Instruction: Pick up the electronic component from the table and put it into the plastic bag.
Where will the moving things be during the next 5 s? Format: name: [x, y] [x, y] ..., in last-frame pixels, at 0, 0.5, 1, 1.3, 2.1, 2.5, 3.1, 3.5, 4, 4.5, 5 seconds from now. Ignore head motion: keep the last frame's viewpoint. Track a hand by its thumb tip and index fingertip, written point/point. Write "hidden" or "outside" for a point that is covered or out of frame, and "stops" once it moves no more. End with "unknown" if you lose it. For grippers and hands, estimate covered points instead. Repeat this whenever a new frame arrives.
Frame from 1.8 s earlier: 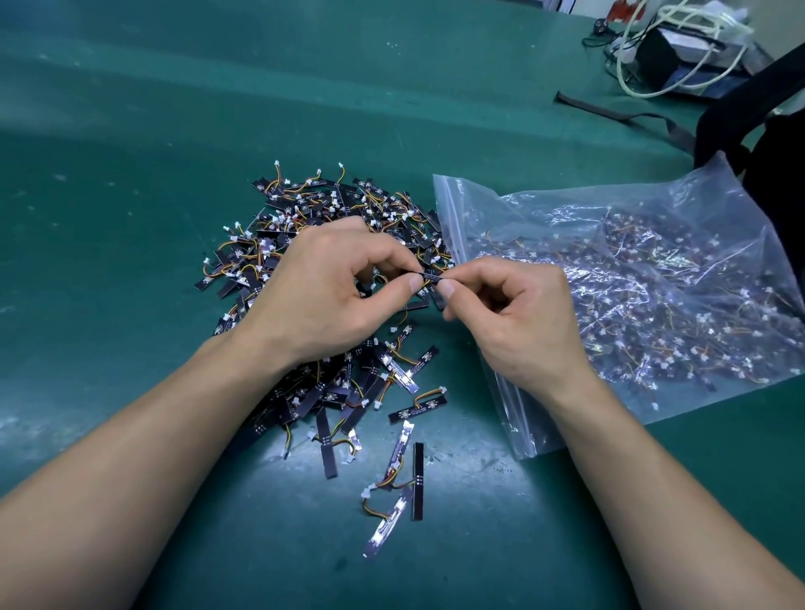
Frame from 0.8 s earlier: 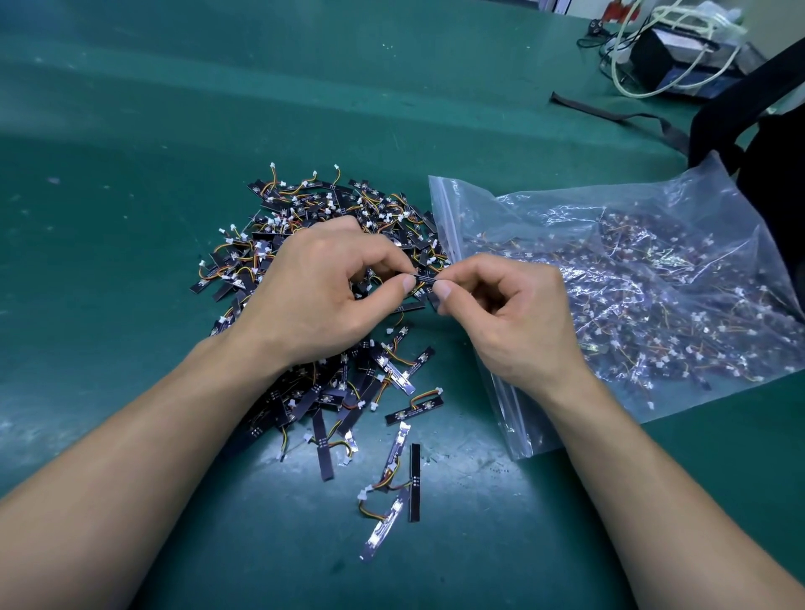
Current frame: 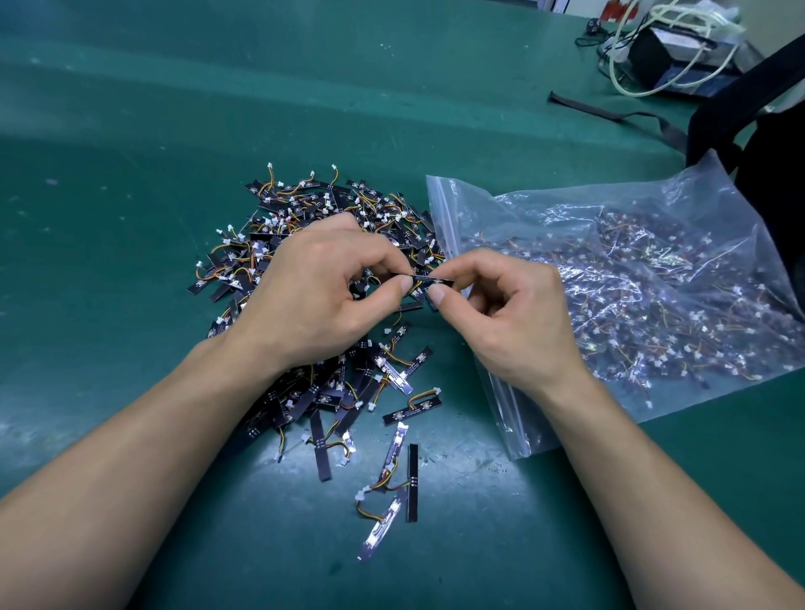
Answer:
black circuit strip with wire: [424, 280] [423, 280] [421, 278] [422, 279] [422, 279] [419, 273] [401, 249] [468, 247] hidden hidden hidden
clear zip bag of components: [614, 302] [614, 302] [614, 302] [614, 302] [614, 302] [614, 302] [630, 303] [656, 301] [644, 303] [620, 302] [620, 302]
left hand: [405, 275]/[407, 277] [406, 277]/[408, 276] [400, 275]/[407, 271] [402, 274]/[407, 276] [406, 275]/[408, 276] [398, 266]/[394, 274] [385, 243]/[375, 249] [463, 232]/[451, 244] [427, 231]/[419, 235] [396, 294]/[394, 291] [399, 296]/[400, 300]
right hand: [432, 286]/[430, 281] [434, 285]/[432, 289] [434, 283]/[433, 289] [432, 284]/[433, 286] [432, 284]/[433, 289] [439, 281]/[442, 276] [509, 261]/[492, 237] [550, 244]/[539, 210] [510, 258]/[494, 234] [456, 291]/[456, 286] [452, 288]/[453, 291]

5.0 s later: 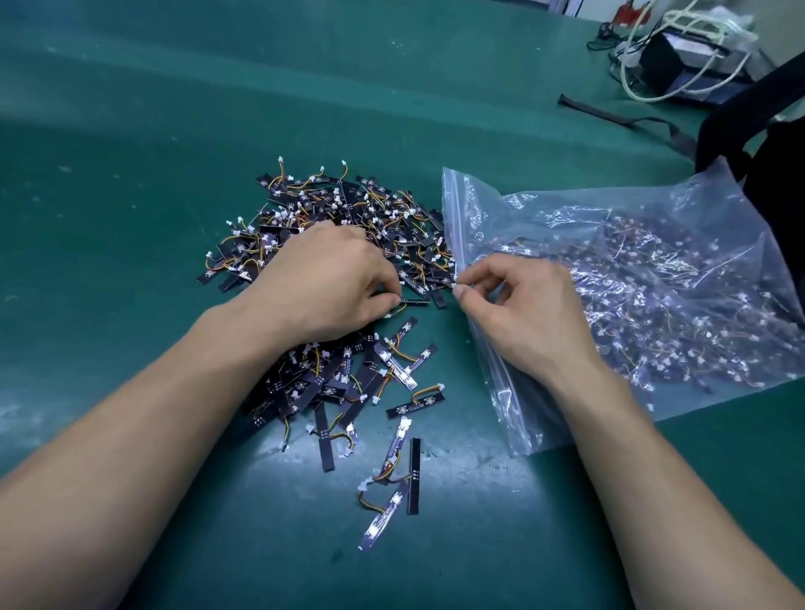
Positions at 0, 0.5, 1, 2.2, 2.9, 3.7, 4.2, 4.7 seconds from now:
black circuit strip with wire: [409, 303] [431, 289] [437, 282] [435, 285] [436, 287] stops
left hand: [406, 292]/[406, 296] [426, 284]/[419, 293] [418, 274]/[412, 272] [419, 278]/[409, 282] [417, 284]/[413, 283] [436, 275]/[397, 292] [418, 288]/[409, 292] [422, 291]/[413, 295]
right hand: [458, 286]/[459, 289] [437, 296]/[437, 292] [446, 288]/[443, 298] [441, 290]/[437, 293] [443, 289]/[439, 292] [437, 301]/[428, 296] [440, 294]/[435, 296] [433, 294]/[435, 299]

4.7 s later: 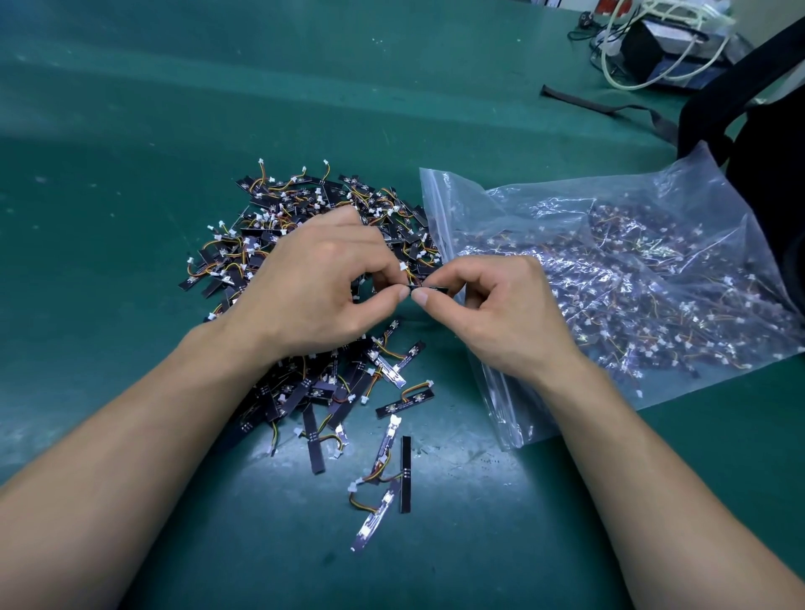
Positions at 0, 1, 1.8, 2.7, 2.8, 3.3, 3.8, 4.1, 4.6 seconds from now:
black circuit strip with wire: [415, 288] [415, 287] [414, 286] [419, 278] [417, 276] [417, 279] [417, 279] [415, 273] [401, 243]
clear zip bag of components: [606, 291] [606, 291] [606, 291] [606, 291] [606, 291] [606, 291] [606, 291] [606, 291] [622, 291]
left hand: [406, 288]/[398, 292] [403, 287]/[397, 287] [401, 284]/[395, 288] [405, 276]/[402, 274] [404, 273]/[398, 276] [406, 277]/[399, 278] [402, 274]/[396, 278] [393, 267]/[382, 275] [386, 236]/[369, 253]
right hand: [417, 290]/[419, 295] [428, 287]/[420, 291] [426, 287]/[421, 293] [432, 278]/[424, 282] [433, 277]/[427, 272] [430, 278]/[428, 283] [429, 277]/[429, 284] [430, 279]/[437, 263] [502, 252]/[491, 234]

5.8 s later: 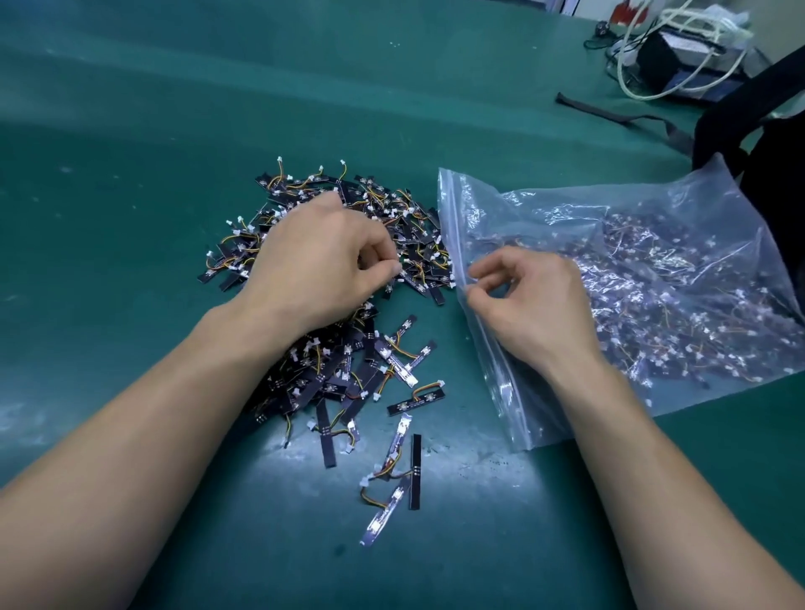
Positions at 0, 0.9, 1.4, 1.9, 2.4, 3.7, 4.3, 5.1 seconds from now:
black circuit strip with wire: [418, 358] [418, 342] [432, 291] [435, 281] stops
left hand: [402, 258]/[394, 263] [414, 270]/[403, 280] [404, 271]/[413, 273] [424, 274]/[412, 279] [425, 271]/[415, 271] [419, 271]/[410, 274] stops
right hand: [470, 286]/[469, 276] [424, 337]/[430, 338] [445, 287]/[448, 290] [444, 278]/[449, 279] [451, 272]/[449, 277] [444, 277]/[443, 279] [442, 278]/[445, 271] [446, 280]/[447, 285]

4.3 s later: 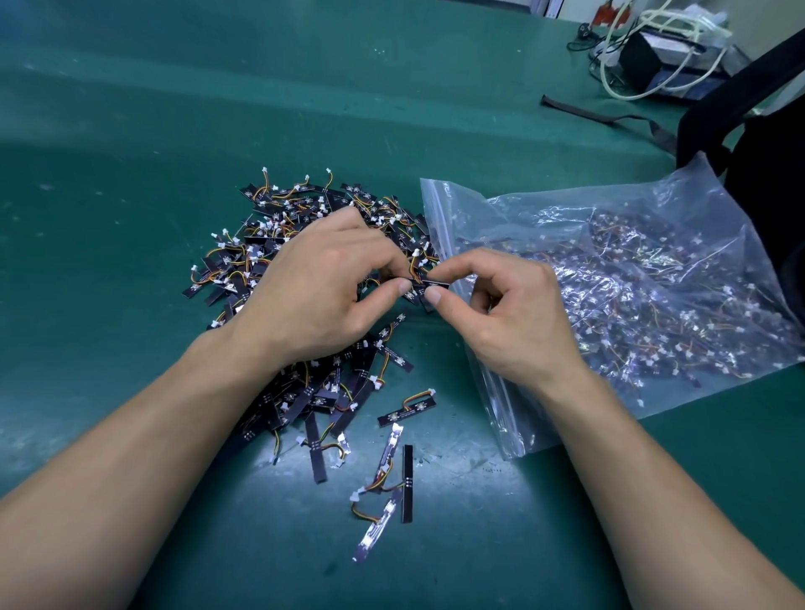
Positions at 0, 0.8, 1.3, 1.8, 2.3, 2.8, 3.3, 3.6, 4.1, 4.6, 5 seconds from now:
black circuit strip with wire: [421, 284] [420, 286] [420, 289] [420, 286] [421, 285] [421, 286] [420, 286] [420, 286] [422, 283] [421, 278] [406, 265]
left hand: [405, 279]/[397, 281] [406, 282]/[400, 283] [406, 285]/[400, 286] [414, 290]/[409, 280] [410, 285]/[406, 288] [410, 286]/[404, 287] [409, 282]/[400, 286] [410, 286]/[401, 289] [408, 283]/[404, 281] [404, 276]/[395, 280] [399, 261]/[374, 271]
right hand: [430, 286]/[433, 279] [434, 288]/[435, 292] [431, 291]/[434, 292] [437, 281]/[438, 291] [433, 286]/[435, 288] [434, 286]/[438, 291] [431, 285]/[432, 288] [433, 284]/[434, 289] [433, 283]/[435, 288] [440, 290]/[451, 279] [473, 279]/[471, 276]

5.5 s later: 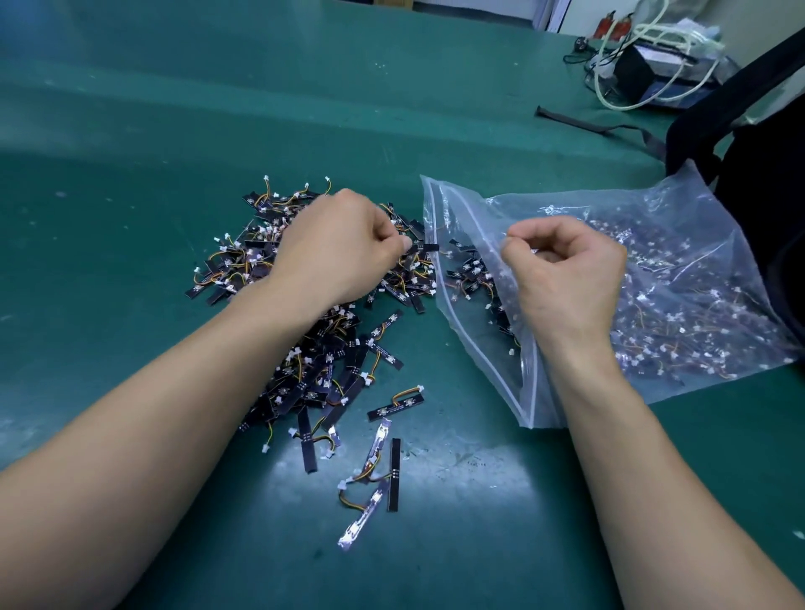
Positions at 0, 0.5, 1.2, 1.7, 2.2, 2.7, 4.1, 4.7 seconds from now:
black circuit strip with wire: [384, 326] [384, 326] [385, 327] [409, 294] [413, 289] [406, 300] [412, 289] [412, 291]
clear zip bag of components: [609, 298] [616, 296] [590, 301] stops
left hand: [406, 236]/[386, 261] [466, 230]/[467, 254] [396, 321]/[396, 317] [411, 291]/[404, 291] [387, 281]/[398, 272] [389, 257]/[397, 239] [405, 284]/[400, 292] [404, 291]/[398, 295]
right hand: [508, 240]/[510, 231] [517, 233]/[520, 221] [440, 288]/[439, 290] [412, 293]/[414, 292] [425, 282]/[427, 298] [417, 289]/[421, 309] [421, 287]/[419, 291] [418, 291]/[417, 293]

